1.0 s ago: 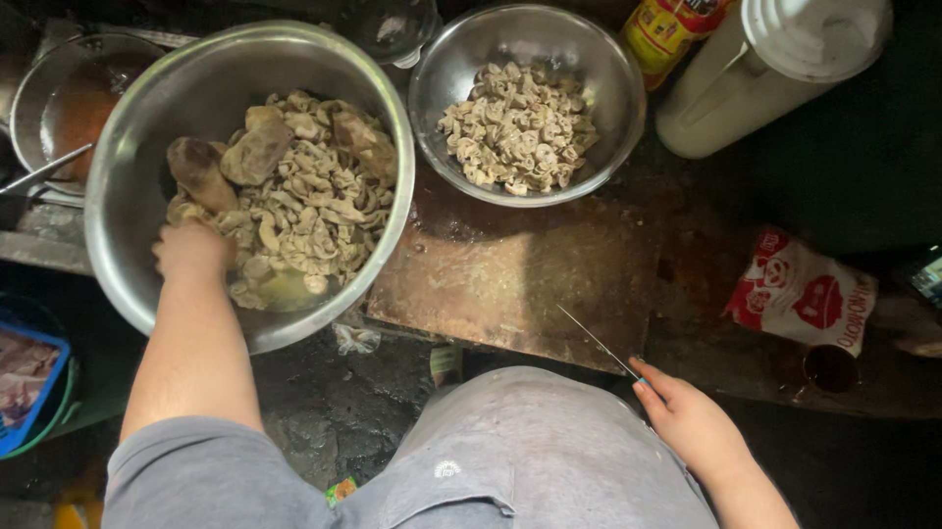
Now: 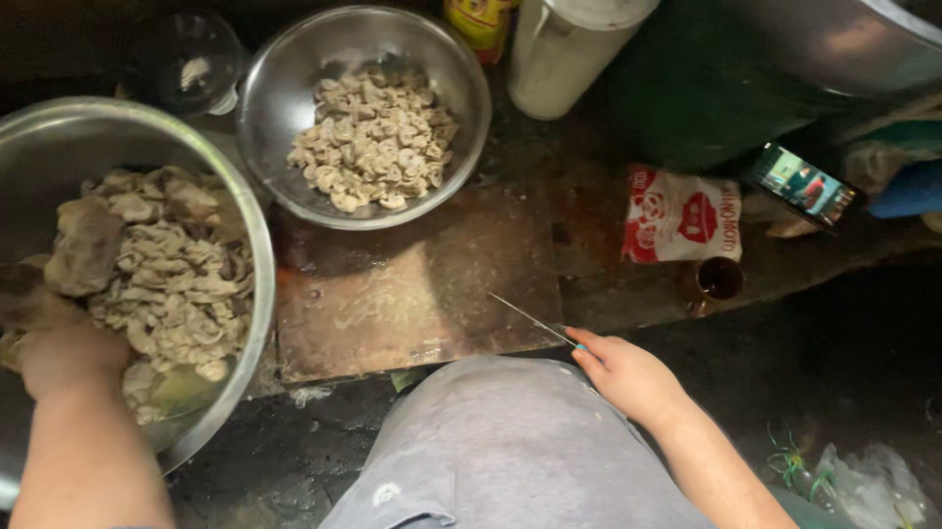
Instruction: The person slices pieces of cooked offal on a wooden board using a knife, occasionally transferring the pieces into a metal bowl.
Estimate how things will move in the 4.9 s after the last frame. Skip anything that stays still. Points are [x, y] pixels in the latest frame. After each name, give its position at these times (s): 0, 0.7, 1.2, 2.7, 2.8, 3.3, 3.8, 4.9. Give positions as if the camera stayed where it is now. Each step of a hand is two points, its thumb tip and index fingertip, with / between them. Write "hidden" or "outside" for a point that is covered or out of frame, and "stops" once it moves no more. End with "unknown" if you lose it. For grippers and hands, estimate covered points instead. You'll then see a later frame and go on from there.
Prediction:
thin kitchen knife: [546, 326] [545, 336] [548, 321] [531, 309] [532, 306] [510, 287] [522, 311] [531, 306]
long pale strip of cooked intestine: [32, 326] outside [88, 276] [428, 295] stops
left hand: [117, 322]/[83, 327] outside [85, 266]/[92, 245] [473, 283]/[469, 276] [476, 282]/[474, 274] [465, 290]/[461, 280] [466, 283]/[457, 280] [472, 285]/[460, 278]
right hand: [577, 355]/[570, 329] [571, 361]/[565, 333] [570, 345]/[565, 321] [553, 335]/[550, 320] [554, 332]/[551, 317] [533, 308]/[529, 296] [542, 335]/[539, 322] [546, 325]/[546, 312]

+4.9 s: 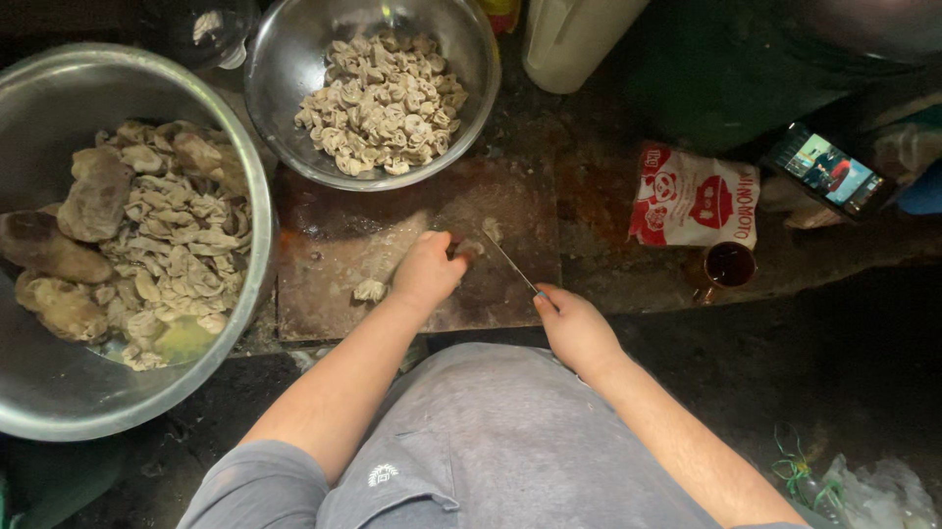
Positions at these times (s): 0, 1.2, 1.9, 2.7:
thin kitchen knife: [524, 278] [508, 279] [486, 267] [479, 273]
left hand: [466, 254]/[455, 247] [457, 257]/[450, 251] [457, 261]/[451, 255] [454, 269]/[446, 267]
right hand: [537, 297]/[539, 285] [527, 304]/[530, 293] [505, 287]/[507, 277] [499, 291]/[498, 282]

